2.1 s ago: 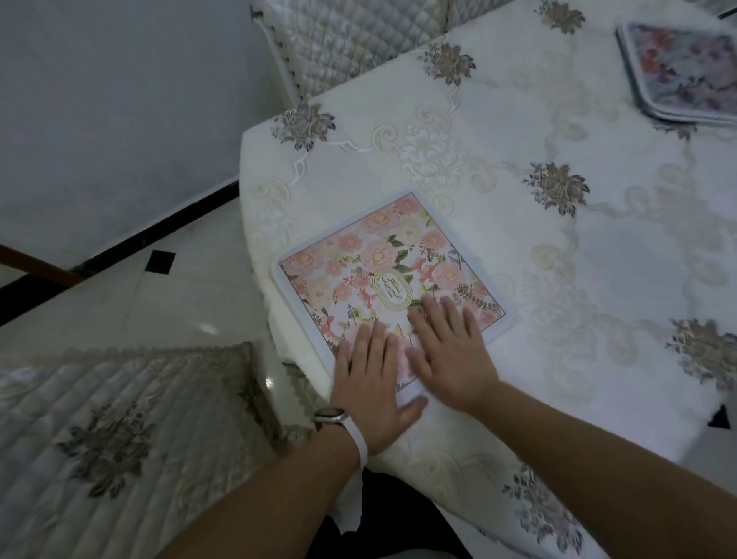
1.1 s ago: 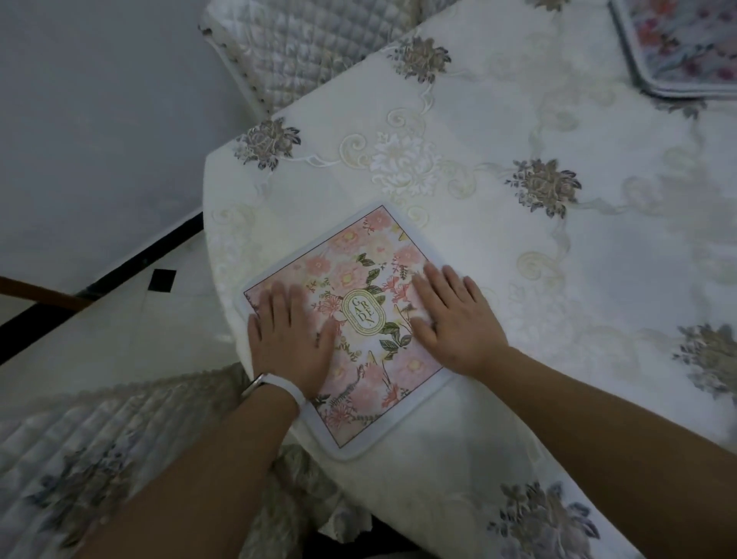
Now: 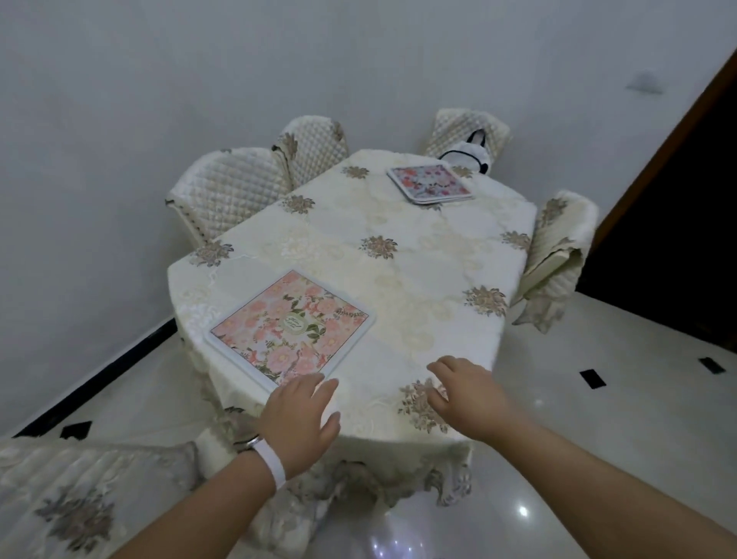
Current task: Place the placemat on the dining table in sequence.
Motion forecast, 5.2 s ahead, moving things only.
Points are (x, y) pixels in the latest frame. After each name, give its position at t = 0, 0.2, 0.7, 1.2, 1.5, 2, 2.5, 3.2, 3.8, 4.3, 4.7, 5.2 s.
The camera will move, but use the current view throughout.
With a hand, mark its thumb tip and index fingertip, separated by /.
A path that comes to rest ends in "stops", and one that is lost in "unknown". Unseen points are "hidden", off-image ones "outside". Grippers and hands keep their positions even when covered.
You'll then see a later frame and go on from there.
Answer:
left hand: (334, 420)/(330, 398) (385, 407)/(377, 384) (609, 405)/(590, 377) (710, 377)/(687, 359) (699, 338)/(679, 328) (693, 258)/(678, 255) (682, 226)/(666, 224) (647, 190)/(632, 189) (562, 173)/(549, 176) (530, 173)/(517, 177) (511, 165)/(499, 169) (509, 152)/(498, 158)
right hand: (428, 385)/(428, 368) (475, 385)/(475, 366) (699, 406)/(664, 388) outside outside outside outside/(728, 228) (685, 187)/(671, 185) (604, 152)/(594, 152) (557, 148)/(547, 151) (523, 139)/(514, 142) (501, 136)/(491, 140)

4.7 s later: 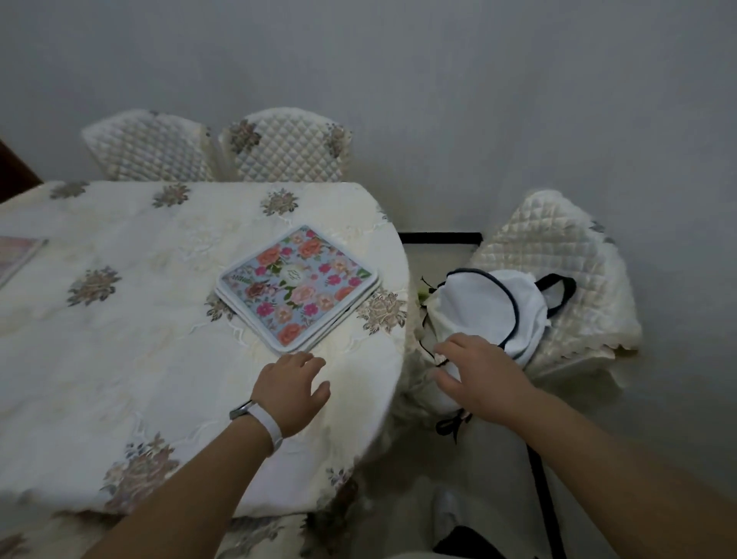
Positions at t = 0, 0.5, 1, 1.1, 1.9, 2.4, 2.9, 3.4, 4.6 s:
blue floral placemat: (297, 284) (297, 284) (297, 284) (297, 284) (300, 280) (300, 277) (235, 310) outside outside
left hand: (328, 382)/(322, 362) (336, 354)/(321, 341) (282, 327)/(267, 321) (279, 322)/(264, 322) (269, 312)/(263, 318) (276, 303)/(275, 298) (213, 356)/(209, 350) outside unknown
right hand: (436, 368)/(437, 357) (432, 317)/(420, 306) (389, 287)/(381, 278) (381, 278)/(377, 270) (343, 253)/(351, 250) (346, 251)/(344, 246) (290, 262)/(281, 254) (126, 451)/(121, 437) outside

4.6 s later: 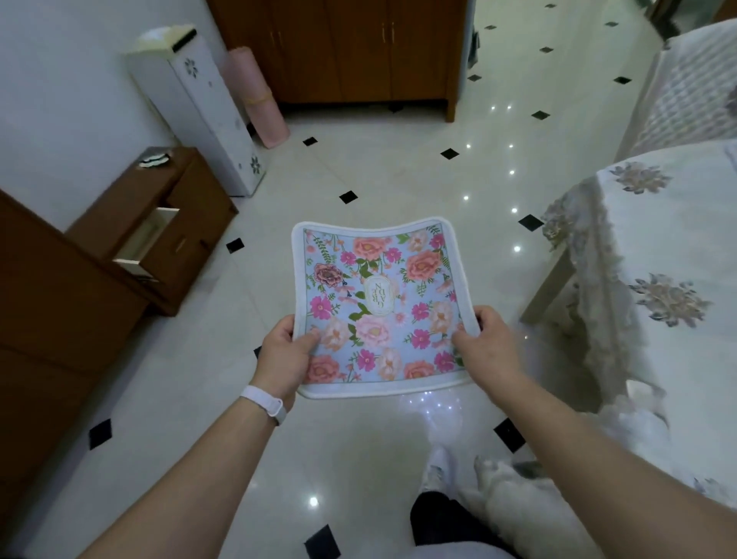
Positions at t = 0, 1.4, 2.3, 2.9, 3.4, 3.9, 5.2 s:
blue floral placemat: (379, 307) (449, 63) (494, 3) outside outside outside outside
left hand: (318, 330)/(320, 322) (409, 83)/(413, 78) (458, 21)/(461, 18) outside outside outside outside
right hand: (455, 326)/(460, 317) (489, 89)/(493, 84) (524, 20)/(529, 16) outside outside outside outside

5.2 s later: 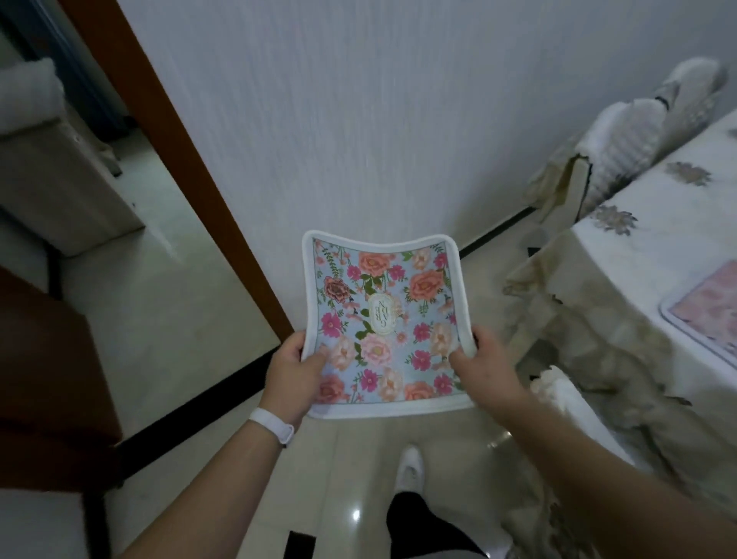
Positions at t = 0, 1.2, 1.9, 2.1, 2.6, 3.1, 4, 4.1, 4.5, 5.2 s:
blue floral placemat: (383, 324) (515, 124) (624, 114) (657, 105) (707, 145) (705, 194) (713, 202) (707, 211) (697, 228) (697, 226)
left hand: (326, 346)/(331, 337) (472, 119)/(475, 116) (587, 91)/(591, 92) (622, 79)/(626, 79) (683, 107)/(693, 107) (709, 154)/(716, 154) (734, 164)/outside (718, 178)/outside outside outside
right hand: (450, 347)/(451, 334) (546, 138)/(556, 133) (649, 139)/(655, 138) (679, 134)/(684, 133) (702, 175)/(708, 175) (674, 195)/(679, 199) (691, 196)/(711, 211) (692, 195)/(713, 209) outside outside

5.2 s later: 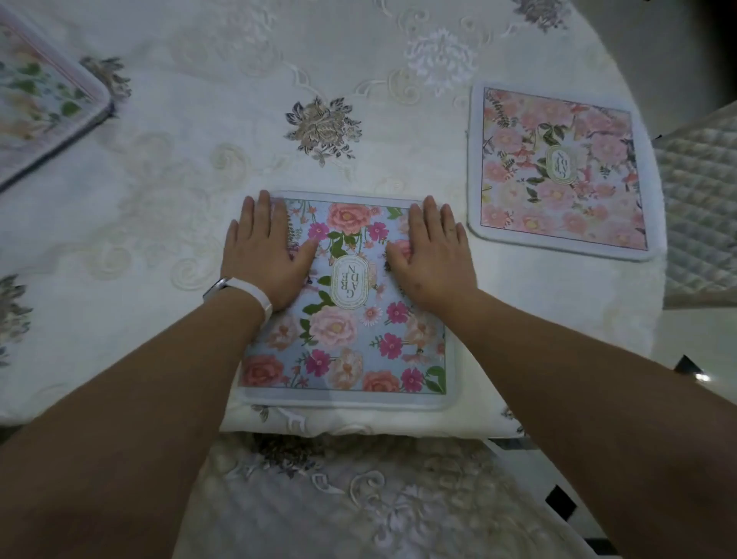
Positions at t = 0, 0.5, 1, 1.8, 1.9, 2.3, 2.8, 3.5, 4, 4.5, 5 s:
left hand: (312, 239)/(275, 196) (301, 343)/(268, 292) (345, 364)/(337, 309) (279, 386)/(262, 347) (321, 387)/(309, 350) (699, 408)/(651, 367) outside outside outside outside outside
right hand: (396, 243)/(419, 204) (382, 345)/(395, 295) (349, 378)/(353, 322) (486, 386)/(490, 345) (518, 386)/(519, 355) outside outside outside outside outside outside

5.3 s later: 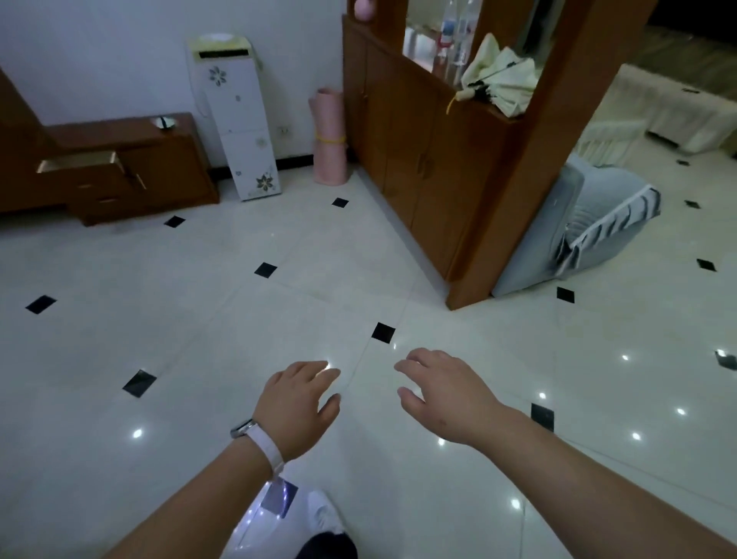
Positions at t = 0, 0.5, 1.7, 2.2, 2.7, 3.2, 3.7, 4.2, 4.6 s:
left hand: (334, 401)/(331, 385) (240, 298)/(240, 292) (86, 214)/(73, 221) outside outside outside outside outside outside
right hand: (399, 386)/(395, 364) (267, 264)/(265, 253) (120, 177)/(115, 183) outside outside outside outside outside outside

